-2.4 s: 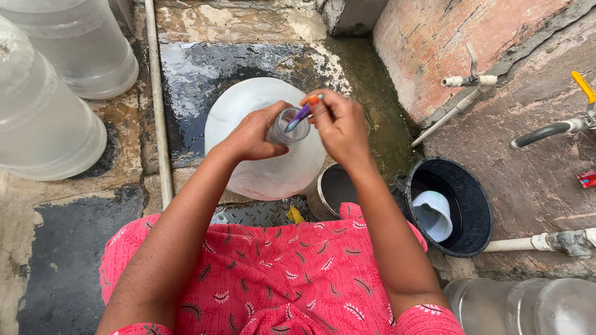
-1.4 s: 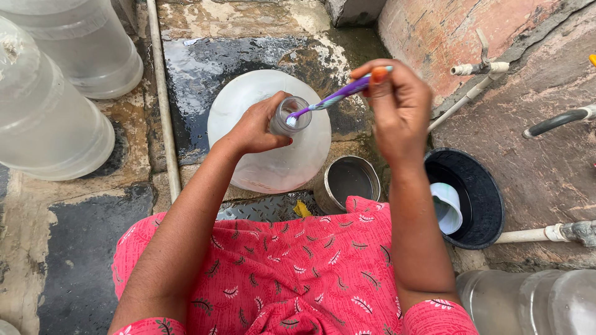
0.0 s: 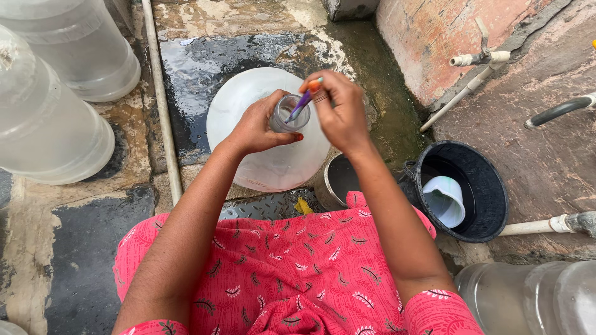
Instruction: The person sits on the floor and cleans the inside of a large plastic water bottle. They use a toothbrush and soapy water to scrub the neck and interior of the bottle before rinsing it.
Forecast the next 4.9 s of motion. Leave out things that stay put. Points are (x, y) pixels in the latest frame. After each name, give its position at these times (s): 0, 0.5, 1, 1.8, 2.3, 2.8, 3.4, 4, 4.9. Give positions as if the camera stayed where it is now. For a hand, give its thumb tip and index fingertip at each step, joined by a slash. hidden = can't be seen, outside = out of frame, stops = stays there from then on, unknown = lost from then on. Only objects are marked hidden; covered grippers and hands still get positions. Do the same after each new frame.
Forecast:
purple and teal toothbrush: (304, 100) (299, 105) (298, 104) (296, 110) (289, 112) (288, 113) (294, 109) (297, 114) (301, 111)
left hand: (299, 140)/(290, 103) (299, 140)/(293, 106) (292, 143)/(291, 109) (303, 135)/(290, 98) (284, 150)/(293, 102) (284, 148)/(292, 104) (284, 147)/(292, 107) (282, 150)/(293, 115) (296, 151)/(300, 110)
right hand: (309, 81)/(304, 90) (303, 80)/(299, 91) (307, 85)/(299, 94) (297, 94)/(295, 102) (293, 89)/(291, 99) (289, 90)/(287, 97) (295, 86)/(293, 94) (305, 94)/(300, 99) (313, 90)/(308, 96)

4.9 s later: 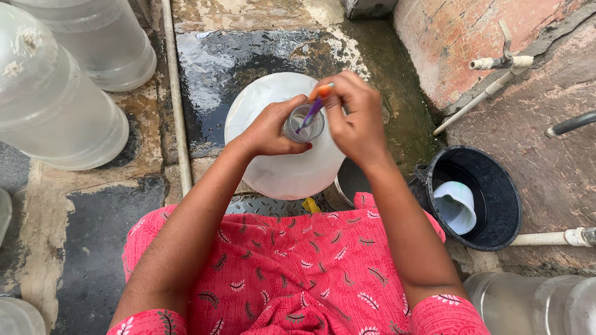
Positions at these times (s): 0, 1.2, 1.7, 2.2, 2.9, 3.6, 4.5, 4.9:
large translucent plastic water bottle: (286, 136) (283, 129) (284, 134) (282, 133) (275, 128) (286, 129) stops
purple and teal toothbrush: (315, 108) (308, 107) (315, 105) (314, 103) (311, 101) (350, 95) (329, 109) (313, 110)
left hand: (306, 148)/(313, 107) (319, 131)/(300, 91) (310, 145)/(315, 102) (308, 141)/(310, 105) (306, 135)/(308, 101) (308, 136)/(310, 101) (313, 138)/(310, 110) (308, 140)/(307, 111)
right hand: (329, 87)/(323, 93) (317, 84)/(311, 89) (327, 82)/(320, 89) (326, 80)/(319, 89) (317, 85)/(311, 89) (369, 73)/(355, 79) (347, 97)/(337, 100) (315, 94)/(309, 92)

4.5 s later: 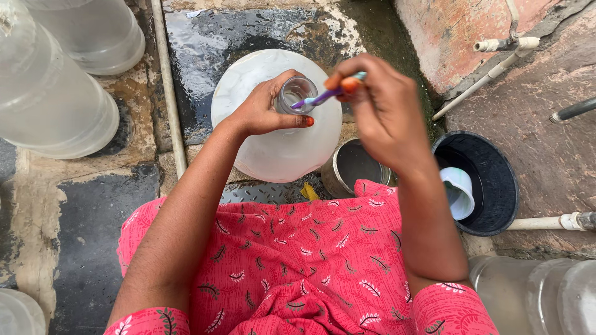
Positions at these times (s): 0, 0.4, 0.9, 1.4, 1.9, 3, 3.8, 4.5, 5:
purple and teal toothbrush: (327, 95) (310, 96) (305, 98) (323, 100) (320, 80) (320, 93) (319, 96) (316, 101) (308, 98)
left hand: (309, 126)/(305, 96) (305, 128)/(303, 98) (304, 130)/(304, 100) (312, 139)/(320, 103) (310, 114)/(295, 69) (297, 137)/(310, 93) (296, 136)/(310, 95) (300, 135)/(309, 94) (313, 119)/(303, 74)
right hand: (346, 82)/(336, 85) (312, 79)/(305, 77) (306, 83)/(304, 82) (321, 84)/(323, 90) (333, 62)/(321, 70) (323, 68)/(319, 79) (332, 76)/(323, 81) (319, 82)/(314, 80) (310, 80)/(306, 82)

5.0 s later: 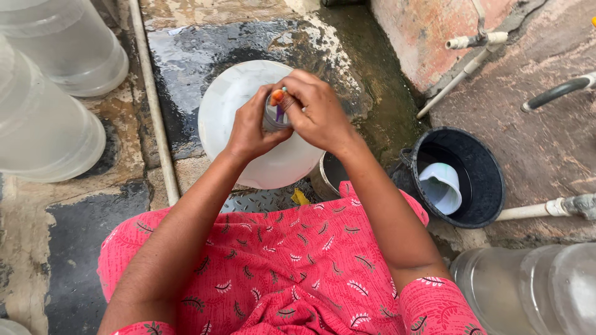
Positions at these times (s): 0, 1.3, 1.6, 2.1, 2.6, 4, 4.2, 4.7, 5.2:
large translucent plastic water bottle: (263, 125) (255, 138) (256, 132) (256, 131) (258, 130) stops
purple and teal toothbrush: (280, 108) (311, 100) (284, 107) (284, 105) (279, 107) (313, 105) (287, 110) (284, 112) (297, 105)
left hand: (292, 127)/(279, 85) (288, 140)/(284, 95) (284, 141)/(285, 95) (281, 139)/(283, 97) (284, 140)/(284, 96) (282, 138)/(286, 97) (282, 142)/(283, 105) (283, 140)/(287, 102) (282, 143)/(290, 106)
right hand: (281, 91)/(277, 92) (328, 76)/(318, 85) (289, 84)/(284, 89) (287, 80)/(283, 87) (281, 86)/(281, 83) (332, 87)/(324, 92) (286, 86)/(283, 92) (293, 97)/(290, 96) (311, 85)/(305, 91)

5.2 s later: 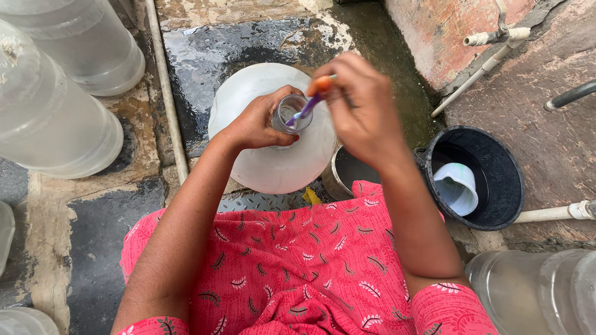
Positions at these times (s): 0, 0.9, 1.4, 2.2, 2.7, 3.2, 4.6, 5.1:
purple and teal toothbrush: (311, 104) (330, 99) (320, 103) (307, 105) (296, 126) (306, 98) (294, 125) (298, 99)
left hand: (293, 142)/(302, 105) (282, 152)/(290, 103) (287, 153)/(294, 108) (296, 146)/(301, 102) (289, 160)/(295, 126) (299, 136)/(295, 90) (291, 153)/(302, 117) (300, 120)/(284, 83)
right hand: (326, 84)/(319, 90) (346, 72)/(337, 85) (332, 78)/(325, 88) (310, 87)/(306, 97) (295, 108)/(294, 113) (320, 77)/(309, 91) (300, 111)/(299, 109) (310, 81)/(302, 91)

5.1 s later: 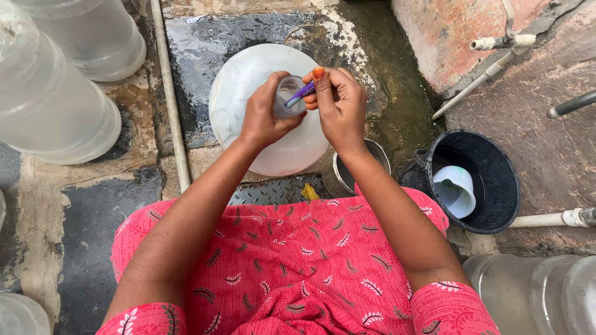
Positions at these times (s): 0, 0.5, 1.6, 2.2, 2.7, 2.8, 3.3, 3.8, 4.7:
purple and teal toothbrush: (304, 91) (332, 89) (327, 94) (311, 96) (314, 99) (301, 100) (304, 98) (303, 100) (337, 72)
left hand: (304, 113)/(290, 74) (289, 139)/(302, 97) (293, 133)/(302, 89) (293, 131)/(299, 95) (312, 131)/(291, 89) (313, 129)/(291, 84) (306, 118)/(287, 76) (302, 134)/(301, 84) (296, 127)/(298, 90)
right hand: (317, 73)/(308, 83) (363, 61)/(346, 74) (343, 76)/(335, 81) (329, 75)/(318, 80) (327, 81)/(320, 87) (305, 77)/(299, 84) (305, 75)/(300, 84) (308, 74)/(300, 80) (371, 43)/(350, 56)

